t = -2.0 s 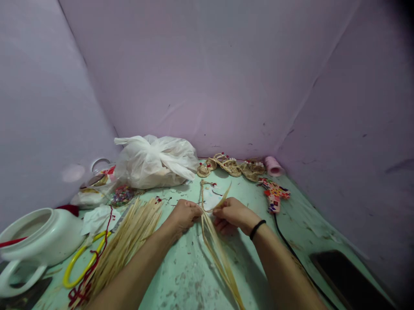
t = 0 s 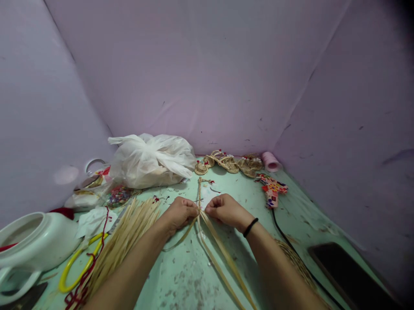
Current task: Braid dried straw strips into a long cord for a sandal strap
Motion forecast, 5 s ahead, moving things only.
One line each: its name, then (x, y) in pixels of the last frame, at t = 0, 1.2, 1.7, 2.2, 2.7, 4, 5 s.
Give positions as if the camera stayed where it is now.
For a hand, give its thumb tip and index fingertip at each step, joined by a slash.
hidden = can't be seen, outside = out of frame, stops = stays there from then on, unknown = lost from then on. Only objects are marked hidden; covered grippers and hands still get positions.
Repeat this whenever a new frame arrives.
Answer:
right hand: (208, 213)/(209, 217) (204, 219)/(202, 224) (201, 214)/(202, 216) (201, 212)/(202, 213) (202, 211)/(204, 213) (199, 211)/(204, 213) (196, 210)/(196, 205)

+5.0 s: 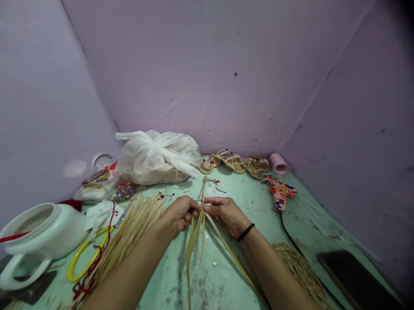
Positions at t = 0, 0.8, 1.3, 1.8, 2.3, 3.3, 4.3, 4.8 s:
left hand: (199, 209)/(196, 211) (200, 213)/(198, 214) (207, 214)/(207, 216) (211, 214)/(207, 215) (207, 216)/(203, 214) (204, 216)/(203, 217) (204, 214)/(203, 213) (201, 216)/(201, 217)
right hand: (202, 209)/(202, 203) (204, 213)/(207, 212) (207, 214)/(208, 211) (208, 215)/(208, 210) (205, 214)/(206, 214) (211, 215)/(210, 218) (212, 217)/(212, 221) (206, 214)/(209, 219)

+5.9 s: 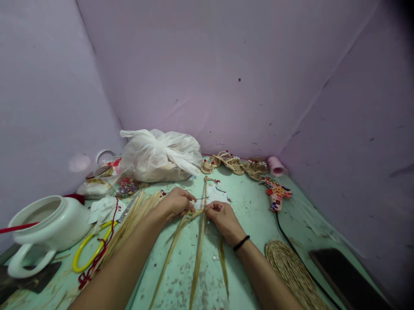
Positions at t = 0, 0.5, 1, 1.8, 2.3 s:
left hand: (191, 207)/(196, 202) (198, 216)/(197, 223) unknown
right hand: (206, 211)/(207, 214) (206, 210)/(206, 214) (206, 211)/(208, 214) (211, 214)/(211, 221) (211, 208)/(211, 214)

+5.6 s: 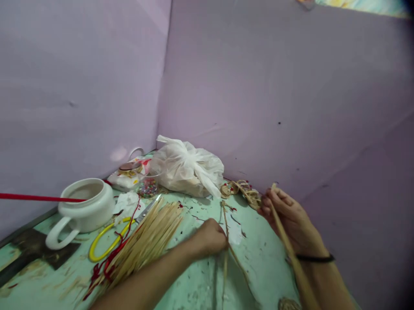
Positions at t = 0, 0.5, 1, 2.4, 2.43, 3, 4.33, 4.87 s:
single dried straw strip: (292, 255) (254, 300) (251, 288) (251, 279) (251, 279) (250, 288) hidden hidden
left hand: (227, 248)/(227, 250) (231, 244)/(223, 247) (230, 245)/(222, 248) (225, 247)/(221, 253) (225, 248)/(221, 253) (221, 248)/(217, 250) (232, 248)/(223, 254) (220, 244)/(217, 250)
right hand: (261, 195)/(262, 200) (233, 251)/(230, 247) (233, 248)/(231, 248) (230, 243)/(231, 253) (231, 245)/(231, 253) (230, 252)/(230, 255) (228, 245)/(231, 249) (226, 245)/(228, 252)

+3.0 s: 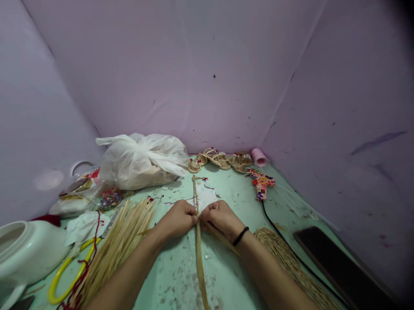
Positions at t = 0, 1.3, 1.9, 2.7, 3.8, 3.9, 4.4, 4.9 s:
left hand: (194, 221)/(189, 225) (200, 217)/(195, 226) (192, 219)/(192, 225) (205, 247)/(206, 241) (198, 219)/(203, 225) (197, 219)/(199, 226) (193, 226)/(193, 228) (197, 223)/(194, 228)
right hand: (203, 220)/(203, 223) (198, 216)/(201, 219) (196, 217)/(199, 222) (197, 220)/(201, 222) (193, 221)/(198, 225) (193, 223)/(197, 226) (195, 222)/(197, 223) (201, 219)/(201, 223)

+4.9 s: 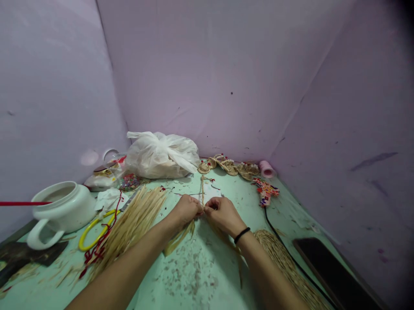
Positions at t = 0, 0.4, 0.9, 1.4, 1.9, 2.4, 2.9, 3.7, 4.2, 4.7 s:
left hand: (203, 211)/(200, 213) (203, 211)/(197, 210) (202, 210)/(197, 211) (195, 218)/(194, 225) (195, 205)/(196, 210) (198, 215)/(196, 214) (199, 212)/(194, 213) (193, 218)/(191, 221) (205, 231)/(201, 229) (196, 218)/(195, 221)
right hand: (207, 209)/(206, 213) (206, 217)/(202, 222) (203, 209)/(203, 215) (202, 212)/(202, 216) (200, 210)/(203, 214) (203, 212)/(201, 216) (202, 219)/(199, 224) (198, 215)/(202, 218) (201, 219)/(205, 219) (199, 216)/(199, 218)

